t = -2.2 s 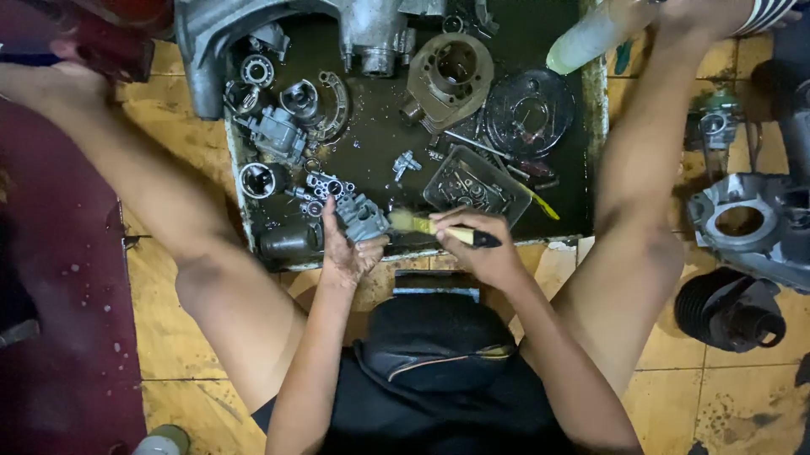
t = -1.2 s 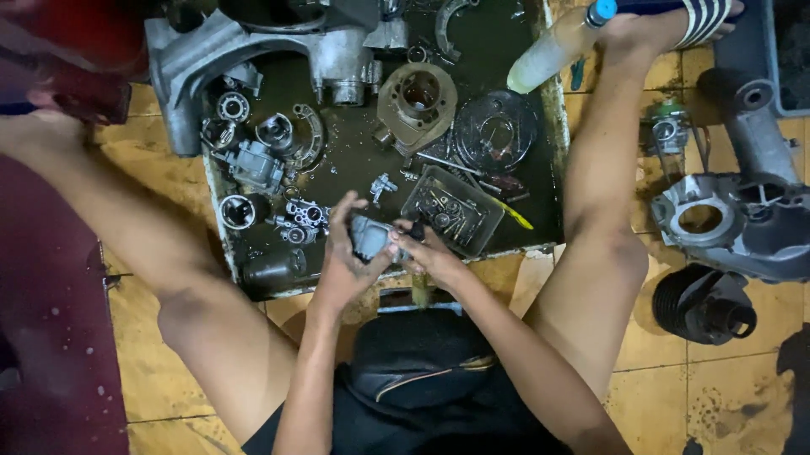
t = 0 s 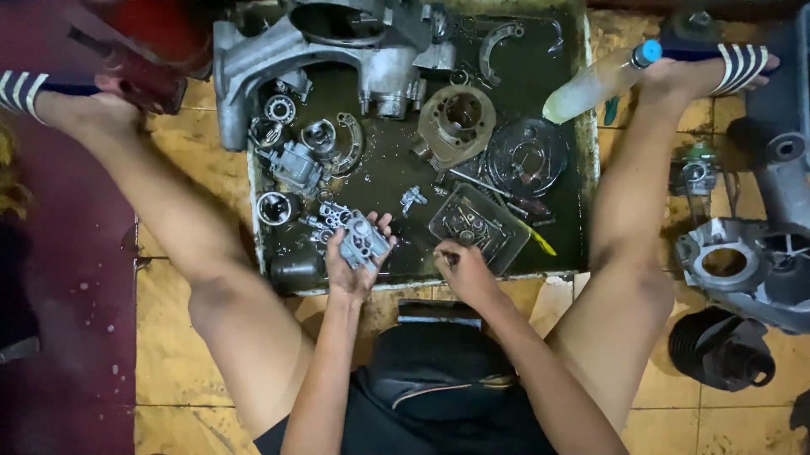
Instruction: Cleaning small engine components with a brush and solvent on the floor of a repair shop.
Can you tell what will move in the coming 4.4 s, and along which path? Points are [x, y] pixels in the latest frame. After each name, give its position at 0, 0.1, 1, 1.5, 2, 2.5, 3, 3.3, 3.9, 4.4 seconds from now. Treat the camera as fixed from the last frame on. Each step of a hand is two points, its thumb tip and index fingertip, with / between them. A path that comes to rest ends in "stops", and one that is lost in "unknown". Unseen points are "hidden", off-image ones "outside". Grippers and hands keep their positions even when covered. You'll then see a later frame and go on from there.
small grey metal carburetor body: [362, 243] [364, 244] [380, 257] [387, 258] [385, 252] [385, 256] stops
paintbrush with yellow and black handle: [449, 258] [451, 257] [419, 260] [434, 262] [443, 253] [443, 253] [442, 252] [439, 254] [432, 261] [425, 271]
left hand: [340, 229]/[371, 215] [339, 226]/[373, 214] [367, 238]/[373, 243] [380, 238]/[383, 244] [388, 228]/[388, 230] [390, 233]/[386, 244] [387, 232]/[387, 246] [385, 235]/[384, 247] [382, 237]/[383, 245] [382, 241]/[386, 245]
right hand: [436, 258]/[432, 257] [435, 260]/[432, 254] [419, 272]/[411, 265] [428, 263]/[420, 255] [434, 257]/[427, 253] [436, 252]/[433, 249] [436, 249]/[432, 247] [434, 261]/[431, 256] [432, 269]/[427, 266] [417, 279]/[410, 271]

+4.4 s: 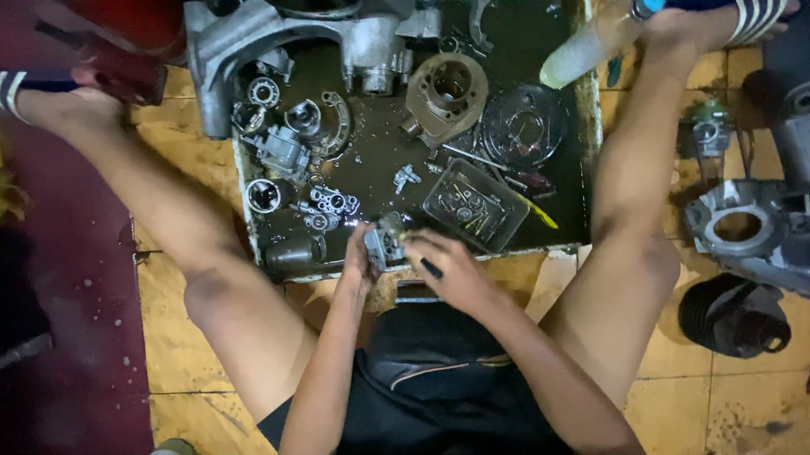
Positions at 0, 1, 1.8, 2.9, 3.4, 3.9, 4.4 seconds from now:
paintbrush with yellow and black handle: [416, 253] [434, 231] [426, 230] [400, 262] [405, 267] [421, 252] [425, 228]
left hand: [376, 224]/[382, 227] [370, 222]/[374, 227] [366, 225]/[370, 233] [343, 210]/[371, 221] [350, 210]/[376, 223] [356, 212]/[373, 222] [360, 214]/[374, 225]
right hand: [408, 262]/[401, 254] [430, 237]/[420, 233] [423, 235]/[412, 231] [394, 270]/[383, 267] [397, 280]/[390, 271] [414, 259]/[406, 252] [424, 235]/[420, 233]

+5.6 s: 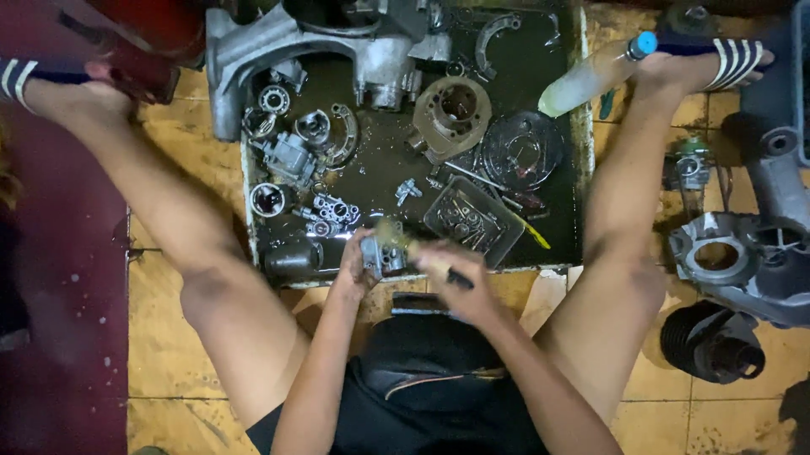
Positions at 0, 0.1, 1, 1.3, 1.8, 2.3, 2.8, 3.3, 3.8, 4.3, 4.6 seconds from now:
paintbrush with yellow and black handle: [425, 257] [409, 279] [441, 247] [440, 250] [422, 270] [423, 271] [421, 271] [423, 267] [433, 269] [437, 273] [427, 268]
left hand: [350, 240]/[373, 241] [369, 227]/[376, 242] [359, 224]/[376, 231] stops
right hand: [419, 268]/[414, 263] [406, 287]/[396, 287] [442, 257]/[437, 251] [436, 255]/[433, 249] [421, 285]/[418, 275] [420, 285]/[417, 274] [421, 283]/[420, 277] [418, 273]/[416, 268] [426, 273]/[418, 265] [426, 280]/[426, 275] [422, 269]/[418, 263]

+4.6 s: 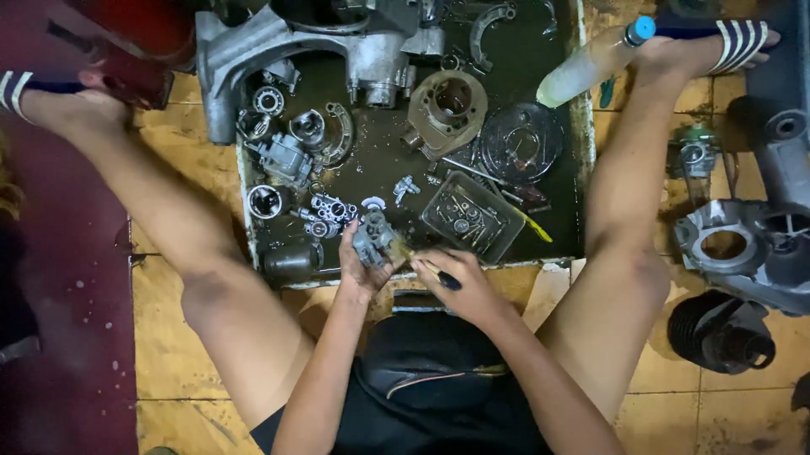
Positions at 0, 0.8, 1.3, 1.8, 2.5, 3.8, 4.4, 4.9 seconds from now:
paintbrush with yellow and black handle: [424, 265] [423, 273] [414, 266] [413, 273] [409, 272] [447, 236] [445, 237] [432, 255]
left hand: [355, 218]/[379, 226] [352, 220]/[374, 227] [348, 216]/[375, 224] [358, 217]/[378, 223] [355, 209]/[385, 220] [361, 219]/[384, 230] [370, 218]/[389, 227] [371, 222]/[385, 226]
right hand: [419, 267]/[414, 261] [414, 283]/[410, 272] [405, 282]/[400, 269] [404, 287]/[402, 271] [407, 283]/[407, 275] [442, 237]/[435, 234] [437, 237]/[432, 231] [427, 261]/[425, 254]

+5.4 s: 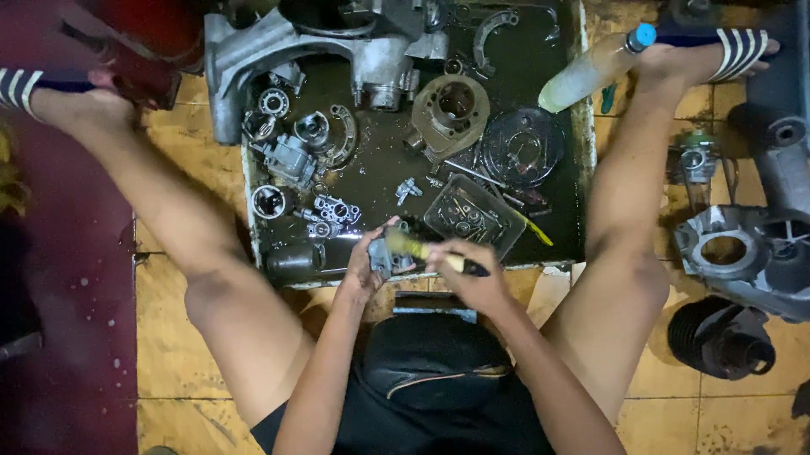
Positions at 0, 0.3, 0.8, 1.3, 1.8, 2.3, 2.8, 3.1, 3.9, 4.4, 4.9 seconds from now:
small grey metal carburetor body: [389, 250] [389, 248] [388, 249] [386, 248] [392, 252] [393, 252] [390, 252] [394, 260] [378, 259] [370, 234] [377, 249]
paintbrush with yellow and black handle: [437, 254] [432, 259] [438, 263] [424, 266] [434, 257] [438, 255] [444, 247] [448, 242] [448, 249] [440, 247] [455, 239]
left hand: [381, 228]/[394, 217] [376, 230]/[387, 219] [378, 229]/[389, 219] [376, 230]/[386, 217] [395, 236]/[403, 224] [385, 229]/[400, 225] [379, 230]/[399, 218] [399, 238]/[405, 240] [352, 229]/[388, 241] [362, 227]/[376, 228] [367, 234]/[368, 238]
right hand: [433, 263]/[430, 262] [427, 268]/[426, 264] [436, 268]/[436, 265] [418, 275]/[419, 268] [424, 255]/[424, 255] [429, 256]/[426, 255] [441, 239]/[435, 249] [443, 236]/[441, 247] [442, 248]/[442, 248] [438, 242]/[436, 244] [456, 231]/[454, 236]

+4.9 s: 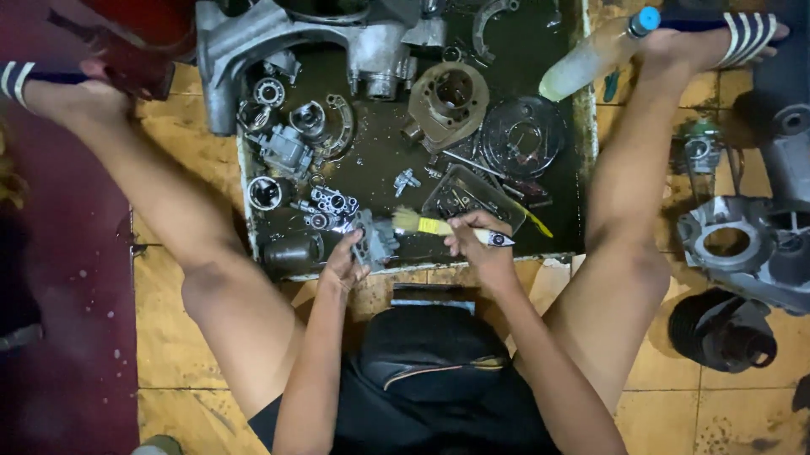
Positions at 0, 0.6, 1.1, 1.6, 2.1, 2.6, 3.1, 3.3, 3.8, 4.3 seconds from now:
paintbrush with yellow and black handle: [452, 230] [451, 230] [441, 235] [428, 252] [439, 237] [433, 246] [420, 251] [430, 241] [422, 243] [411, 252]
left hand: [364, 226]/[365, 230] [362, 240]/[364, 244] [351, 211]/[379, 218] [366, 204]/[374, 212] [373, 215]/[385, 225] [366, 218]/[384, 221] [367, 218]/[382, 217] [381, 220]/[384, 222] [380, 214]/[381, 216] [366, 215]/[371, 218]
right hand: [453, 222]/[451, 227] [453, 224]/[449, 228] [440, 233]/[438, 231] [418, 250]/[418, 256] [431, 238]/[431, 241] [426, 248]/[423, 249] [411, 249]/[414, 252] [424, 235]/[426, 238] [413, 232]/[405, 242] [407, 246]/[408, 253]

